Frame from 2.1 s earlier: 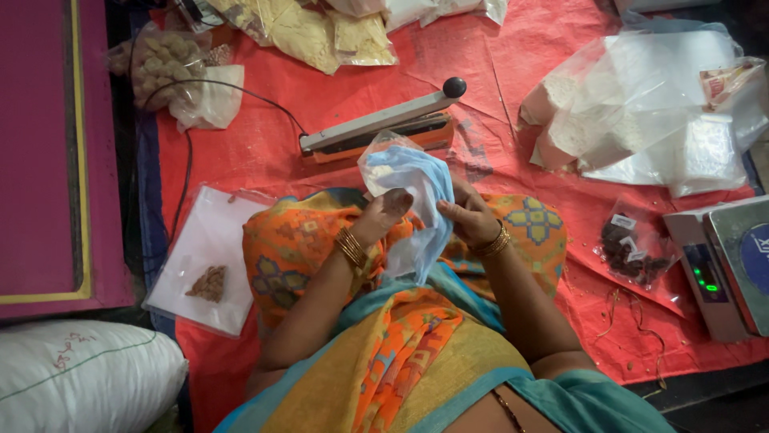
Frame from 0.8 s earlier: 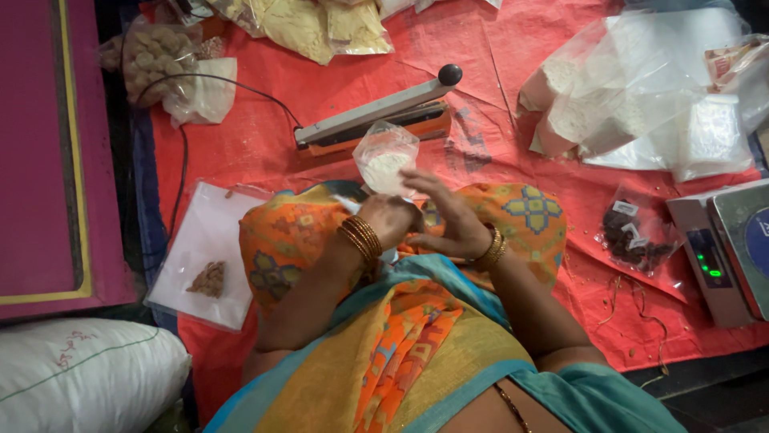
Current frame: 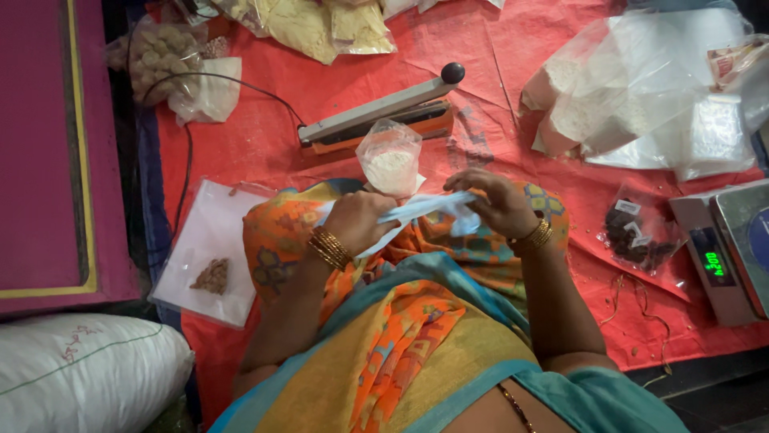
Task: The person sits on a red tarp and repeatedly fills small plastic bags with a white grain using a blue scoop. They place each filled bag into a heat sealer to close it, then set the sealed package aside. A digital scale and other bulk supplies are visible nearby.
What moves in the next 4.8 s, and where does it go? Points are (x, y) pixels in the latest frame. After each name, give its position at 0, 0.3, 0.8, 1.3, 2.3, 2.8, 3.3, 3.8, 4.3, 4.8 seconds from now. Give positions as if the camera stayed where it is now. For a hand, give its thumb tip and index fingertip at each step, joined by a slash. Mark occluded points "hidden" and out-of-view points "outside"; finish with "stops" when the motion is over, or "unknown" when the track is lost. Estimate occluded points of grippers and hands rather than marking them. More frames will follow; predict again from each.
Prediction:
light blue cloth: (423, 208) (417, 219) (466, 201) (437, 157) (443, 158) (452, 147) (431, 157) (433, 139) (471, 153) (461, 177)
clear bag of white powder: (390, 164) (390, 164) (390, 164) (388, 157) (394, 146) (394, 163) (389, 152) (397, 168) (418, 152) (423, 160)
left hand: (399, 227)/(388, 217) (402, 184)/(385, 201) (443, 233)/(448, 217) (391, 164)/(394, 152) (372, 154)/(368, 153) (376, 154)/(369, 149) (385, 179)/(383, 179) (379, 177)/(376, 177) (405, 134)/(402, 135) (393, 177)/(393, 178)
right hand: (463, 202)/(455, 192) (474, 205)/(458, 198) (480, 174)/(469, 169) (431, 150)/(424, 142) (385, 169)/(388, 173) (426, 178)/(420, 181) (396, 193)/(396, 192) (421, 173)/(427, 178) (420, 179)/(417, 181) (409, 191)/(408, 193)

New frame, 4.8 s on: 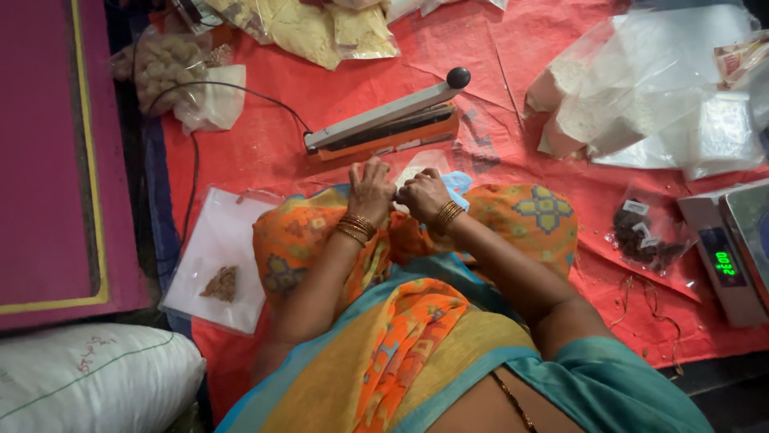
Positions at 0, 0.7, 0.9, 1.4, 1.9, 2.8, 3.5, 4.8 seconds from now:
light blue cloth: (457, 186) (469, 162) (463, 165) (456, 198) (458, 188) (459, 174) (451, 191) (427, 201)
clear bag of white powder: (416, 172) (413, 186) (415, 180) (404, 175) (403, 181) (408, 169) (408, 174) (410, 193)
left hand: (388, 189)/(388, 189) (383, 176)/(382, 180) (390, 151)/(389, 154) (385, 187)/(386, 186) (387, 199)/(381, 198) (393, 141)/(390, 143) (385, 195)/(384, 193) (378, 176)/(377, 169)
right hand: (405, 202)/(404, 204) (441, 194)/(439, 194) (440, 189)/(438, 193) (403, 203)/(400, 205) (411, 210)/(413, 208) (413, 196)/(414, 198) (396, 206)/(405, 204) (421, 212)/(419, 210)

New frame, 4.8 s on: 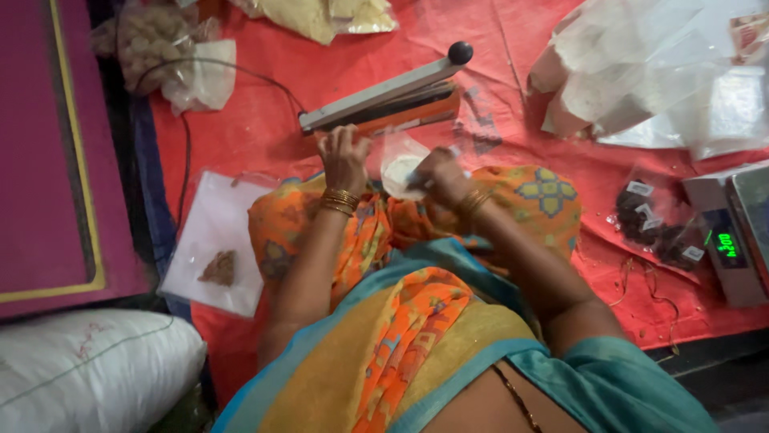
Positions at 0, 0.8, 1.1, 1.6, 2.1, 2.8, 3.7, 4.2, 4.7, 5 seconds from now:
light blue cloth: (421, 178) (492, 136) stops
clear bag of white powder: (404, 168) (398, 177) (398, 183) (400, 163) (403, 166) (422, 157) (422, 157) (422, 158) (417, 147) (417, 147)
left hand: (370, 150)/(368, 143) (394, 186)/(376, 164) (384, 179)/(386, 166) (361, 136)/(370, 147) (363, 129)/(374, 138) (388, 145)/(390, 141) (382, 132)/(384, 140) (382, 132)/(384, 143) (367, 106)/(353, 103) (367, 122)/(362, 116)
right hand: (415, 188)/(413, 186) (429, 177)/(417, 149) (407, 170)/(407, 168) (431, 128)/(429, 131) (420, 132)/(419, 138) (450, 115)/(450, 121) (500, 68)/(490, 70) (467, 53)/(467, 36) (465, 53)/(462, 48) (465, 52)/(461, 48)

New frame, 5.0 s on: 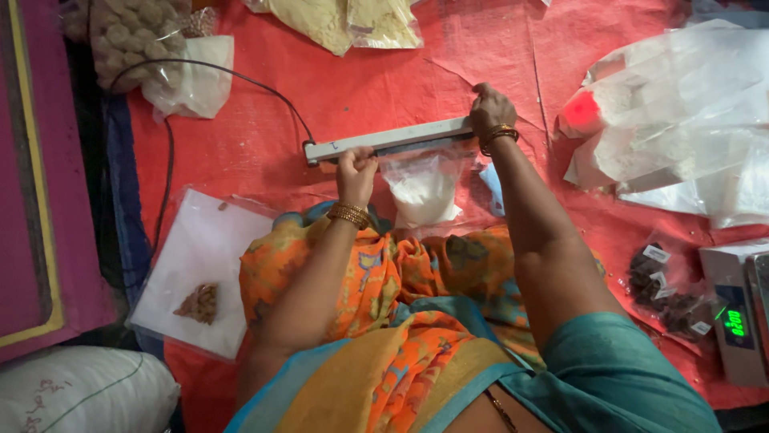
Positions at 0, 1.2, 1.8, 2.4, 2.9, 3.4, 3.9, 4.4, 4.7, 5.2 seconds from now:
clear bag of white powder: (423, 190) (426, 194) (427, 193) (425, 195) (417, 195) (422, 194) (428, 208) (502, 292) (460, 308) (522, 72)
orange and grey heat sealer: (395, 143) (404, 139) (404, 139) (400, 144) (390, 142) (391, 127) stops
left hand: (374, 159)/(369, 151) (389, 164)/(387, 166) (386, 164)/(388, 167) (387, 162)/(384, 165) (380, 151)/(380, 151) (392, 179)/(397, 179) (400, 201)/(405, 202) (453, 260)/(460, 262) (466, 273)/(466, 272) (357, 261)/(347, 232)
right hand: (480, 96)/(476, 90) (460, 132)/(461, 121) (505, 118)/(502, 107) (484, 100)/(481, 98) (468, 120)/(482, 97) (454, 207)/(456, 191) (486, 197)/(482, 186) (483, 199)/(475, 191) (474, 228)/(458, 220) (558, 89)/(518, 72)

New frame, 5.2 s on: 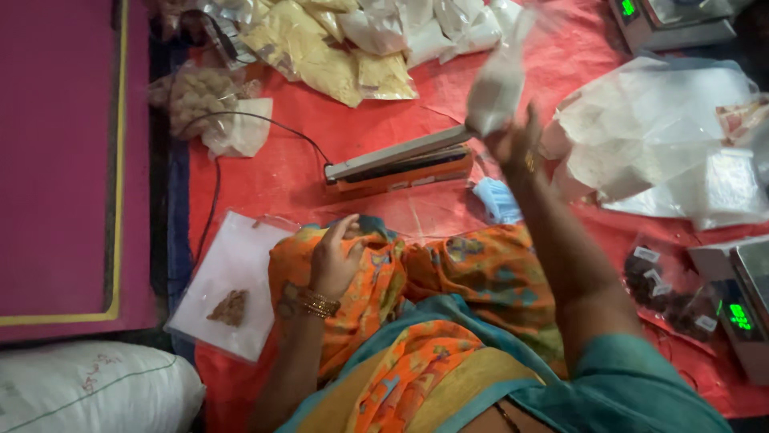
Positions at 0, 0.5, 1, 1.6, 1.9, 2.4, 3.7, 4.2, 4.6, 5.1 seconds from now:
left hand: (364, 241)/(356, 215) (349, 246)/(341, 226) (328, 231)/(316, 236) (341, 235)/(319, 237) (337, 237)/(315, 239) (337, 235)/(313, 240) (330, 236)/(313, 241) (331, 236)/(315, 242) (326, 232)/(310, 238) (332, 229)/(319, 237)
right hand: (533, 103)/(499, 95) (478, 166)/(471, 161) (555, 236)/(560, 230) (606, 299)/(583, 290) (684, 313)/(666, 303) outside outside/(744, 321) (759, 324)/(736, 308) (716, 282)/(701, 273) (653, 202)/(649, 195)

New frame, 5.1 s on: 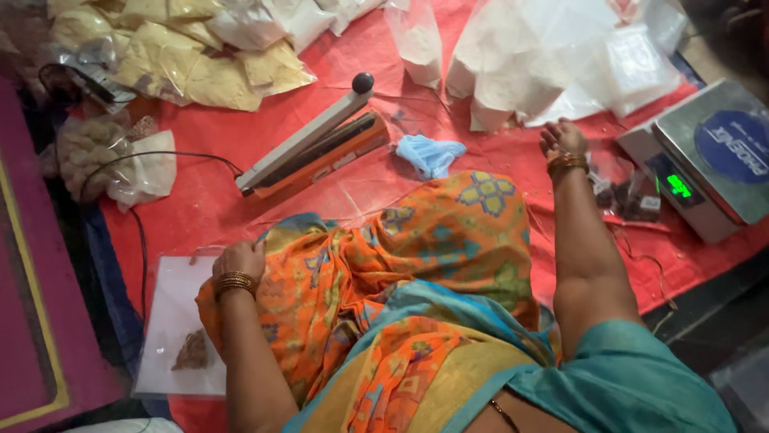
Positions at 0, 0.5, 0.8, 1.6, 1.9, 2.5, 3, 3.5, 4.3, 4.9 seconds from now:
light blue cloth: (429, 154) (429, 154) (429, 154) (429, 154) (429, 154) (402, 156) (409, 158) (402, 178) (366, 208) (443, 151)
clear bag of white powder: (499, 100) (482, 105) (487, 106) (342, 198) (338, 193) stops
left hand: (262, 242)/(253, 254) (253, 247)/(245, 257) (252, 247)/(245, 255) (247, 244)/(242, 249) (242, 247)/(237, 253) (246, 246)/(240, 252) (245, 241)/(247, 240) (386, 184)/(362, 148) (352, 210)/(356, 191) (393, 219)/(392, 215)
right hand: (563, 116)/(560, 110) (474, 88)/(483, 89) (505, 76)/(500, 78) (372, 170)/(361, 172) (395, 153)/(391, 135) (389, 149)/(390, 139) (407, 140)/(397, 120) (395, 157)/(377, 146) (367, 209)/(354, 178) (486, 152)/(464, 144)

